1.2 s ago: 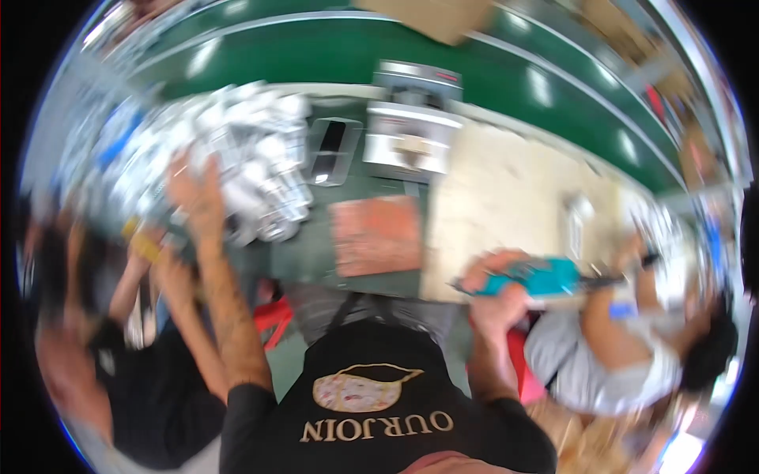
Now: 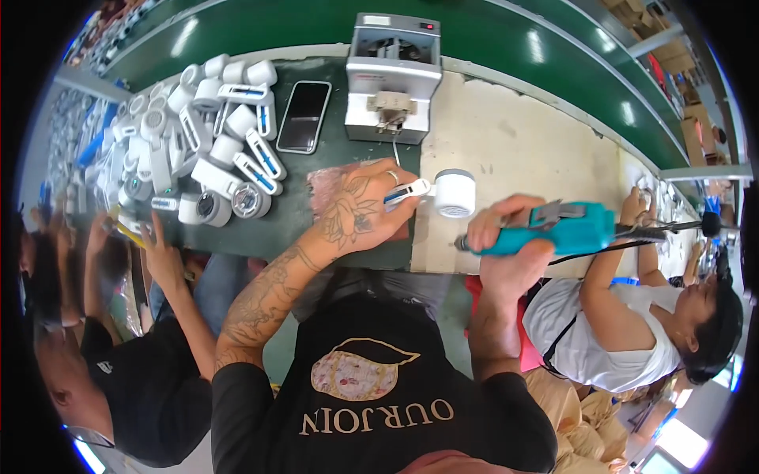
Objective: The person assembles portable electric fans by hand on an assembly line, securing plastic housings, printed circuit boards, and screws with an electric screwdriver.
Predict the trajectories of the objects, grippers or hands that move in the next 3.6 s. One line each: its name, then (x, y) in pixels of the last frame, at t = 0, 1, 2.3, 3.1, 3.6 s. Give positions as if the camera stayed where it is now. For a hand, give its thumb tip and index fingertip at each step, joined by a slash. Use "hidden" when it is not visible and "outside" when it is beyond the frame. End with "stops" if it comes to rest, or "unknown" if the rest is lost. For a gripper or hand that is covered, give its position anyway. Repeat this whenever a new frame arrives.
teal electric screwdriver: (548, 232) (458, 102) (431, 71) (450, 155) (537, 156)
white handheld fan: (436, 192) (403, 182) (402, 181) (391, 186) (413, 228)
left hand: (411, 199)/(413, 183) (381, 190)/(384, 174) (376, 189)/(381, 173) (376, 187)/(384, 170) (378, 233)/(388, 217)
right hand: (551, 250)/(501, 204) (412, 102)/(408, 100) (391, 67)/(392, 76) (408, 161)/(410, 154) (577, 152)/(521, 121)

